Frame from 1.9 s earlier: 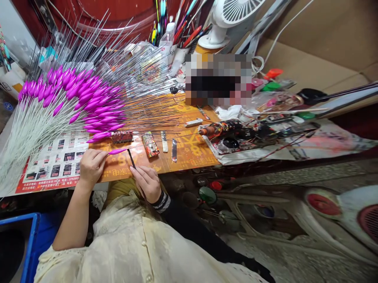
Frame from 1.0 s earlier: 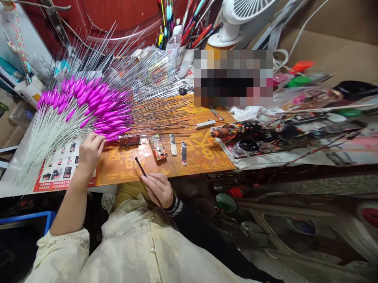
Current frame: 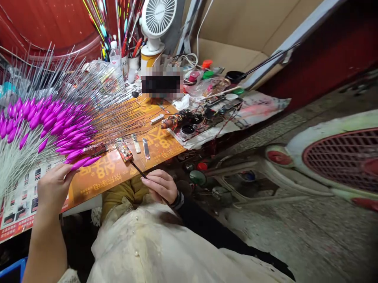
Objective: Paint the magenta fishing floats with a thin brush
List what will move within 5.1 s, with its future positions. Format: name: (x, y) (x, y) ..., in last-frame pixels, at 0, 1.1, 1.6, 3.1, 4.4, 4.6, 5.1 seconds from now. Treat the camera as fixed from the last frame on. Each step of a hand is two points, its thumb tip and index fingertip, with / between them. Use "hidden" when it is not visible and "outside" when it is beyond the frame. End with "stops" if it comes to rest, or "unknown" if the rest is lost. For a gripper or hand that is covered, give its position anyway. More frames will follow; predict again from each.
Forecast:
thin black paintbrush: (142, 174) (155, 142) (156, 142) (112, 177) (115, 182) stops
bunch of magenta fishing floats: (86, 163) (84, 165) (86, 165) (91, 167) (60, 158) (68, 160) (70, 159)
left hand: (77, 168)/(78, 168) (73, 170)/(77, 170) (77, 170)/(78, 171) (81, 174)/(82, 175) (45, 170)/(52, 166) (55, 166)/(56, 163) (61, 162)/(61, 161)
right hand: (149, 187)/(142, 180) (152, 143)/(152, 127) (153, 143)/(155, 128) (119, 186)/(109, 180) (123, 191)/(113, 187) (122, 191)/(112, 187) (124, 191)/(115, 185)

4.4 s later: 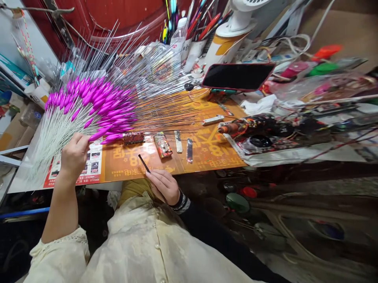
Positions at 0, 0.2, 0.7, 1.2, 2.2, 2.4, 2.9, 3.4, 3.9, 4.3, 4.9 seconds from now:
thin black paintbrush: (148, 170) (147, 170) (150, 169) (187, 171) (210, 138) (210, 138) (180, 164) (146, 164) (147, 164) (148, 163) (149, 170)
bunch of magenta fishing floats: (103, 133) (106, 137) (107, 137) (120, 143) (117, 144) (117, 144) (123, 147) (123, 149) (123, 149) (124, 148) (102, 135)
left hand: (90, 140)/(94, 138) (95, 139)/(95, 138) (100, 137)/(99, 137) (111, 146)/(111, 147) (108, 148)/(107, 149) (108, 148)/(107, 150) (113, 150)/(112, 153) (114, 152)/(115, 153) (114, 153)/(115, 154) (114, 152)/(116, 153) (96, 142)/(101, 143)
right hand: (153, 181)/(146, 174) (153, 181)/(144, 174) (155, 182)/(149, 173) (189, 185)/(186, 176) (204, 140)/(214, 120) (204, 139)/(214, 120) (179, 171)/(177, 160) (151, 176)/(143, 168) (149, 175)/(141, 168) (151, 175)/(145, 166) (153, 181)/(147, 174)

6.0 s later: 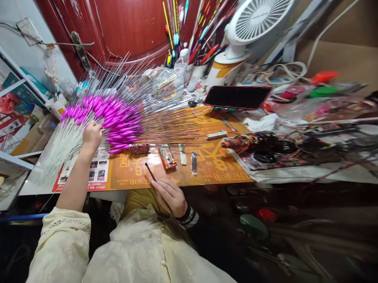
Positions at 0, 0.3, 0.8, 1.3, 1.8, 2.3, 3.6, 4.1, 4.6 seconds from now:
thin black paintbrush: (154, 179) (163, 181) (192, 190) (223, 178) (215, 153) (217, 152) (153, 175) (154, 174) (156, 177)
bunch of magenta fishing floats: (110, 123) (117, 129) (157, 148) (121, 152) (121, 153) (123, 153) (128, 157) (127, 155) (126, 153)
left hand: (103, 129)/(103, 131) (108, 135)/(108, 135) (140, 145)/(142, 145) (114, 156)/(112, 158) (113, 157)/(116, 159) (117, 158)/(118, 161) (121, 162)/(115, 166) unknown
right hand: (159, 189)/(153, 181) (168, 194)/(162, 184) (197, 206)/(191, 194) (221, 189)/(219, 178) (211, 154)/(212, 138) (212, 154)/(217, 137) (156, 185)/(149, 177) (156, 185)/(151, 176) (159, 188)/(153, 178)

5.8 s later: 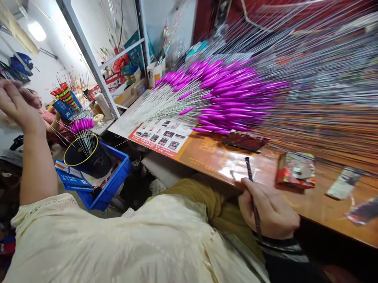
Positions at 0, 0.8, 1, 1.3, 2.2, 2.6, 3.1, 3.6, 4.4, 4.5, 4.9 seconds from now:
thin black paintbrush: (253, 195) (251, 192) (250, 190) (250, 189) (328, 199) outside outside outside outside outside outside
pair of magenta fishing floats: (187, 111) (187, 111) (187, 111) (187, 111) (190, 100) (175, 104) (159, 112) (231, 126) (231, 132) stops
left hand: (6, 87)/(17, 87) (88, 136)/(81, 138) (92, 138)/(80, 138) unknown
right hand: (246, 189)/(242, 178) (245, 186)/(242, 176) (245, 186)/(243, 175) (246, 184)/(243, 173) (310, 209)/(321, 189) outside outside outside outside outside outside

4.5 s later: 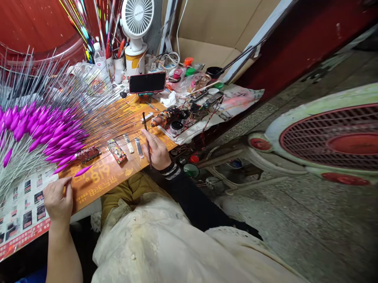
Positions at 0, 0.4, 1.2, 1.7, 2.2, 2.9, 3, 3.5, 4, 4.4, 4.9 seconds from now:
thin black paintbrush: (147, 141) (145, 139) (146, 140) (114, 179) (109, 183) (109, 182) (109, 181) (112, 187) (112, 186) (125, 184) (151, 183)
pair of magenta fishing floats: (83, 171) (83, 171) (85, 171) (85, 175) (85, 176) (86, 175) (86, 175) (64, 175) (50, 148) (53, 147) (78, 162)
left hand: (70, 182)/(71, 178) (72, 181)/(74, 177) (76, 180)/(78, 177) (78, 182)/(80, 180) (78, 183)/(81, 180) (77, 183)/(81, 180) (77, 183)/(81, 180) (60, 182)/(65, 177) (45, 152)/(46, 153) (43, 152)/(44, 152) (63, 171)/(65, 170)
right hand: (145, 145)/(142, 129) (143, 144)/(141, 127) (143, 145)/(142, 128) (122, 190)/(113, 182) (117, 191)/(104, 186) (117, 190)/(104, 184) (117, 190)/(105, 184) (119, 194)/(108, 190) (120, 193)/(109, 190) (131, 191)/(120, 186) (154, 191)/(145, 186)

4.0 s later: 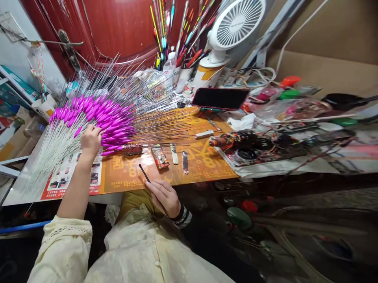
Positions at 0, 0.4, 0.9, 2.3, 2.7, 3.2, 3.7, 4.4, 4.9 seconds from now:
thin black paintbrush: (149, 182) (166, 185) (199, 196) (201, 152) (203, 152) (174, 184) (146, 177) stops
pair of magenta fishing floats: (107, 130) (108, 130) (130, 147) (114, 157) (116, 157) (125, 161) stops
left hand: (101, 132)/(101, 132) (100, 131)/(100, 131) (117, 151)/(117, 150) (102, 160)/(101, 159) (104, 161)/(105, 160) (116, 163)/(117, 164) stops
right hand: (154, 192)/(147, 183) (168, 194)/(162, 184) (199, 205)/(193, 195) (195, 155)/(200, 138) (196, 154)/(202, 137) (174, 189)/(167, 178) (152, 189)/(143, 179) stops

